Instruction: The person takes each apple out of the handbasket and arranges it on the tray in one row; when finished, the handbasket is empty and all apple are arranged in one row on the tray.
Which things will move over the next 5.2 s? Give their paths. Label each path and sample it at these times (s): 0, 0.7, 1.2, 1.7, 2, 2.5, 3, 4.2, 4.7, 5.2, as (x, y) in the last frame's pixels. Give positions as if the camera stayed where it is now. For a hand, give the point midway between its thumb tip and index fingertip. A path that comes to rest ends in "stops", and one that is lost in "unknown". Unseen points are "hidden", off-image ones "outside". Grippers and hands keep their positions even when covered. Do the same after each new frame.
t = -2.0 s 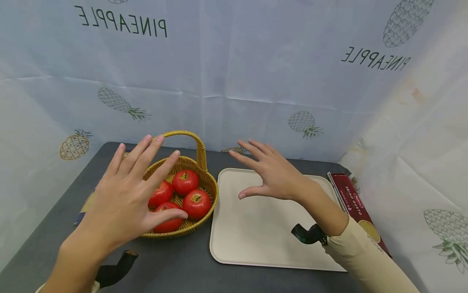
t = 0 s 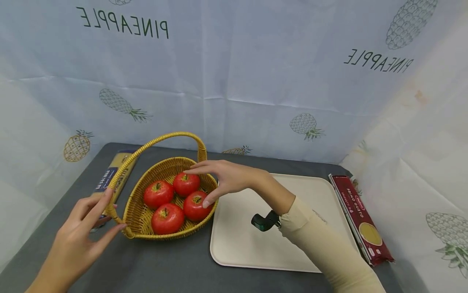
red apple: (197, 207) (197, 207) (197, 207) (199, 208) (199, 209) (198, 209) (198, 208) (200, 205) (203, 198) (217, 191)
right hand: (192, 190) (188, 198) (188, 205) (187, 211) (189, 212) (189, 212) (189, 213) (188, 209) (191, 203) (206, 193)

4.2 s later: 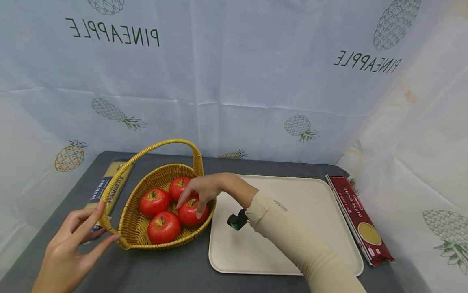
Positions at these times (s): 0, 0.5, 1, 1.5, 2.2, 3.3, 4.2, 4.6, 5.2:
red apple: (193, 212) (195, 205) (208, 197) (233, 188) (246, 190) (244, 203) (242, 205) stops
right hand: (184, 216) (187, 209) (202, 199) (228, 191) (243, 192) (239, 205) (237, 209) (237, 209) (238, 205)

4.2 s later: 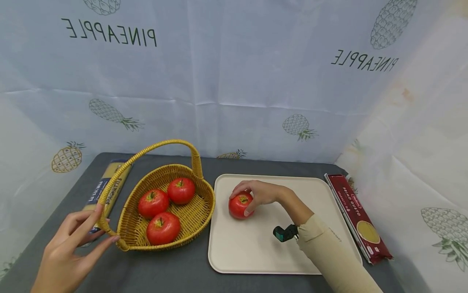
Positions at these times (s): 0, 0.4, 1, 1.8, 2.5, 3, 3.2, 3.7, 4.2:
right hand: (237, 208) (237, 208) (237, 204) (225, 195) (209, 194) (198, 202) (191, 206) (179, 219) (167, 220)

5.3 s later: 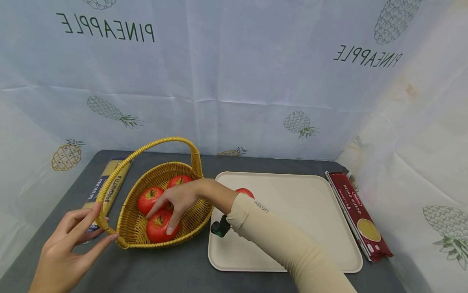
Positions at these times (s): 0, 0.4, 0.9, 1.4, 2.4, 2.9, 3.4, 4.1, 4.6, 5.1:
red apple: (162, 227) (162, 227) (163, 227) (169, 226) (177, 225) (177, 224) (177, 223) (179, 209) (190, 199) (208, 188)
right hand: (153, 228) (153, 229) (152, 232) (158, 231) (165, 231) (166, 232) (167, 230) (169, 216) (182, 204) (202, 192)

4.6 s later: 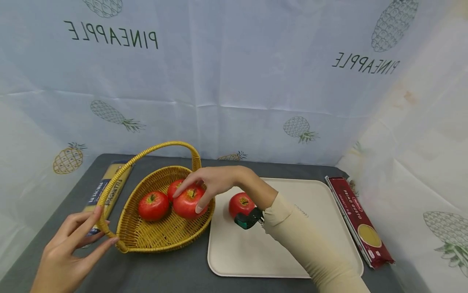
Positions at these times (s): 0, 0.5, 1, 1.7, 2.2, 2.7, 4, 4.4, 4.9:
red apple: (190, 202) (209, 191) (234, 183) (262, 182) (267, 189) (271, 199) (272, 209) stops
right hand: (182, 207) (202, 195) (228, 188) (258, 187) (265, 194) (269, 203) (270, 213) stops

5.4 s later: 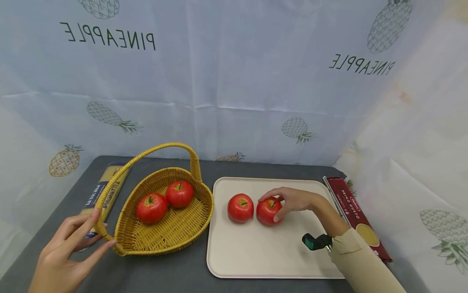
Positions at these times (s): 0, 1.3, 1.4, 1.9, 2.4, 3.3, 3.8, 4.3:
right hand: (267, 214) (244, 196) (240, 196) (222, 195) (205, 195) (186, 195) (179, 193) (173, 193)

